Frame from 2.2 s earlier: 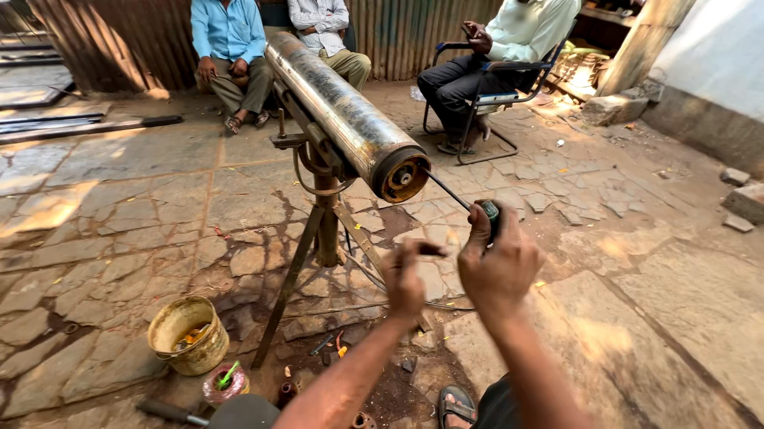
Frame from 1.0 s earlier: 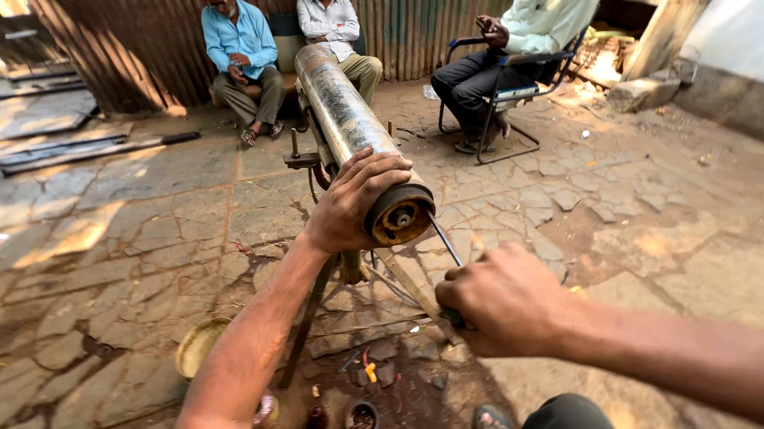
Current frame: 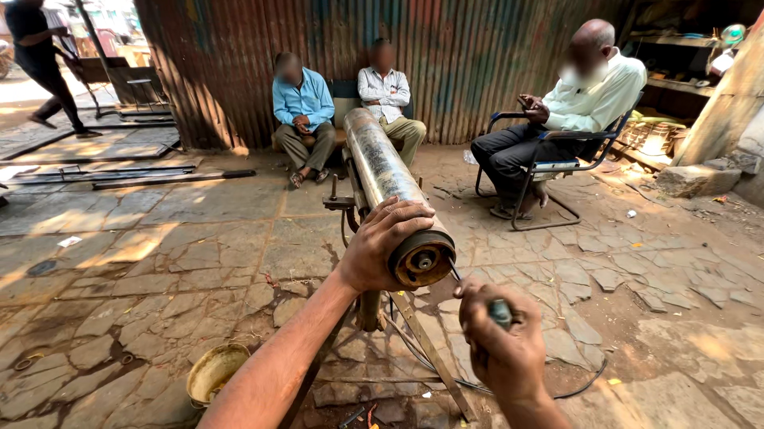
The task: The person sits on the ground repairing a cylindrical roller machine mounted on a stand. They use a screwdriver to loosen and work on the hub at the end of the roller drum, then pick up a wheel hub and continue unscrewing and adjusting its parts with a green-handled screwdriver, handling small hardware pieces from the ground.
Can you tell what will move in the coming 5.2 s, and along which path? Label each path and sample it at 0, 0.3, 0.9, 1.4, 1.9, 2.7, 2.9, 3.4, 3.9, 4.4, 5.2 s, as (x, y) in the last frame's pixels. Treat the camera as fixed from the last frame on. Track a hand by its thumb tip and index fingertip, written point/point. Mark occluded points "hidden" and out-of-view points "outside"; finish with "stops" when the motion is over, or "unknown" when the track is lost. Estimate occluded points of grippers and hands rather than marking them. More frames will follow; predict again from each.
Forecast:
screwdriver with dark teal handle: (485, 300) (486, 313) (501, 304) (424, 360) (434, 343) (467, 371) (460, 344) (447, 353) (475, 325) (465, 340) (449, 313)
left hand: (430, 274)/(429, 221) (429, 279)/(428, 223) (432, 280)/(431, 224) (434, 282)/(429, 227) (437, 283)/(431, 228) (450, 282)/(441, 224) (451, 284)/(443, 224) (446, 290)/(438, 226) (452, 272)/(448, 217) (440, 275)/(448, 217) (438, 275)/(448, 219)
right hand: (474, 314)/(470, 327) (504, 296)/(492, 313) (487, 324)/(503, 341) (395, 401)/(427, 396) (430, 412)/(451, 395) (462, 374)/(469, 354) (443, 404)/(442, 355) (446, 408)/(463, 394) (475, 330)/(475, 351) (444, 355)/(454, 363) (433, 353)/(461, 342)

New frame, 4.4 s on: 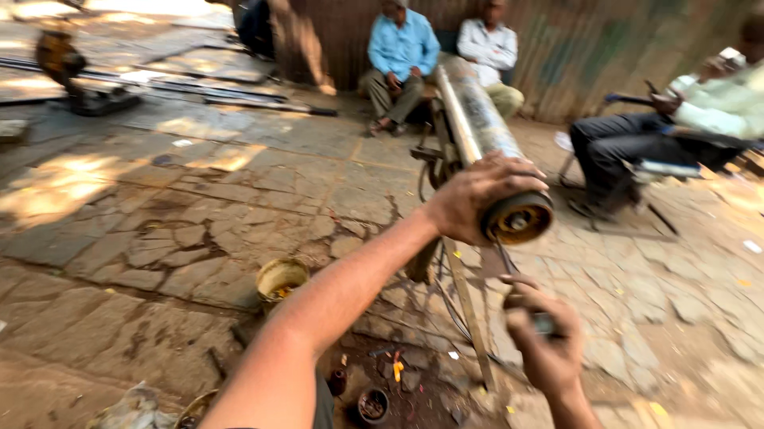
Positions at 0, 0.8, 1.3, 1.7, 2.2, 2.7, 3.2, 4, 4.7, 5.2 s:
screwdriver with dark teal handle: (529, 304) (522, 274) (545, 268) (551, 287) (539, 252) (524, 290) (528, 278) (522, 273) (529, 308) (525, 312)
left hand: (514, 241)/(544, 184) (512, 242)/(543, 187) (521, 246)/(548, 186) (521, 249)/(545, 188) (519, 242)/(547, 185) (514, 254)/(539, 195) (515, 242)/(543, 193) (495, 243)/(539, 195) (487, 236)/(549, 197) (482, 238)/(548, 199)
right hand: (504, 311)/(511, 321) (496, 305)/(528, 303) (524, 274)/(521, 278) (605, 305)/(596, 270) (533, 331)/(537, 293) (502, 341)/(522, 330) (478, 305)/(500, 289) (493, 289)/(513, 295) (496, 330)/(525, 340) (501, 341)/(527, 348)

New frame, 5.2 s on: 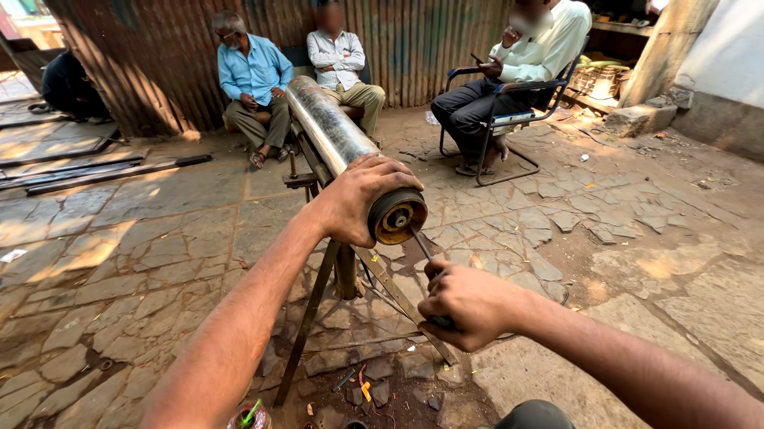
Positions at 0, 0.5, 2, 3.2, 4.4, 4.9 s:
screwdriver with dark teal handle: (438, 292) (437, 258) (423, 301) (409, 282) (438, 278) (446, 307)
left hand: (379, 241)/(417, 187) (381, 238)/(420, 186) (423, 227)/(425, 176) (420, 238)/(416, 180) (429, 242)/(428, 181) (418, 241)/(422, 182)
right hand: (428, 328)/(451, 323) (457, 312)/(478, 304) (484, 291)/(469, 313) (412, 325)/(432, 313) (426, 297)/(436, 306) (429, 336)/(457, 340)

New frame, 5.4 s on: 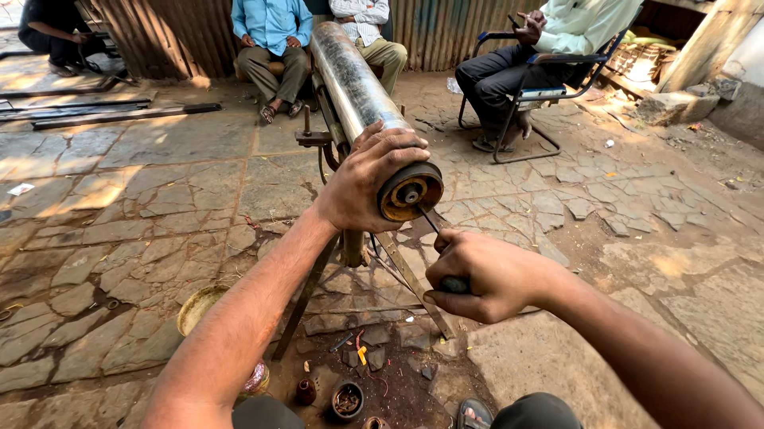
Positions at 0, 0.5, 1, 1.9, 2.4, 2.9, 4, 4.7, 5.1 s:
screwdriver with dark teal handle: (449, 262) (448, 272) (456, 271) (461, 262) (463, 263) (420, 398) hidden outside outside
left hand: (418, 215)/(427, 156) (423, 219)/(428, 157) (422, 221)/(423, 162) (431, 206)/(429, 151) (432, 203)/(430, 148) (406, 223)/(370, 179) (401, 320)/(397, 316) (278, 311)/(289, 322) (266, 304)/(267, 308)
right hand: (439, 309)/(468, 302) (446, 318)/(467, 311) (439, 318)/(441, 317) (495, 252)/(490, 276) (476, 256)/(489, 276) (419, 348)/(416, 365) outside outside outside

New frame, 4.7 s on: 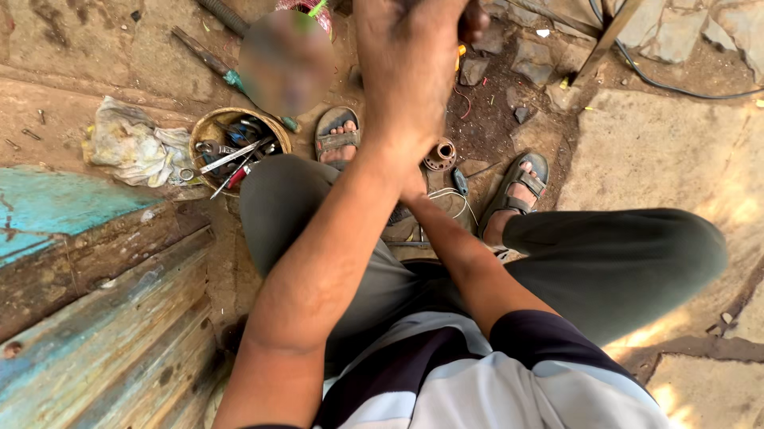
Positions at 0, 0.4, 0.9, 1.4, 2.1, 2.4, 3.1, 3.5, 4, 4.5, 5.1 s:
round hub disc with rusty orange rim: hidden outside (527, 54) (575, 56) (488, 24) (502, 32) (538, 53) (524, 92) (571, 139) (559, 142) (561, 138)
black ring-shaped housing: hidden hidden (545, 76) (613, 96) (528, 90) (565, 97) (686, 119) outside (747, 291) hidden hidden
long screwdriver with bright green handle: (427, 207) (427, 207) (427, 207) (427, 207) (427, 207) (425, 220) (563, 192) outside outside outside outside
left hand: outside/(473, 14) outside (527, 18)/(496, 21) (566, 33)/(560, 27) (510, 31)/(504, 40) unknown
right hand: (369, 171)/(374, 153) (363, 173)/(375, 145) (501, 77)/(559, 33) (547, 98)/(636, 39) (491, 93)/(499, 83) (405, 187)/(419, 177) (420, 141)/(431, 136) outside (748, 266)/outside (705, 281)/(755, 300) (647, 249)/(707, 271)

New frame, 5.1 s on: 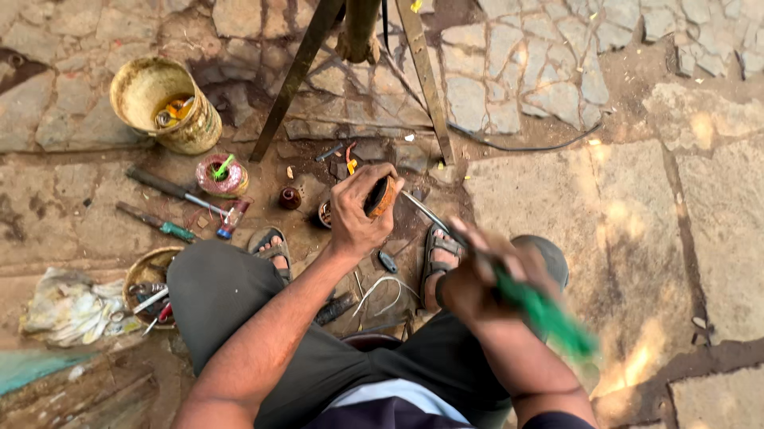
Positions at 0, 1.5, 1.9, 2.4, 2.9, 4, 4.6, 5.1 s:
long screwdriver with bright green handle: (501, 280) (476, 266) (473, 291) (470, 266) (475, 291) (437, 274) (450, 286) (456, 263)
left hand: (395, 187)/(394, 175) (395, 182)/(392, 167) (394, 187)/(391, 169) (397, 182)/(390, 166) (392, 187)/(386, 172) (387, 186)/(377, 177) stops
right hand: (455, 250)/(489, 250) (454, 258)/(470, 247) (445, 257)/(474, 261) (455, 262)/(465, 251) (447, 261)/(466, 268) (433, 271)/(423, 244) (436, 265)/(453, 259) (456, 244)/(457, 229)

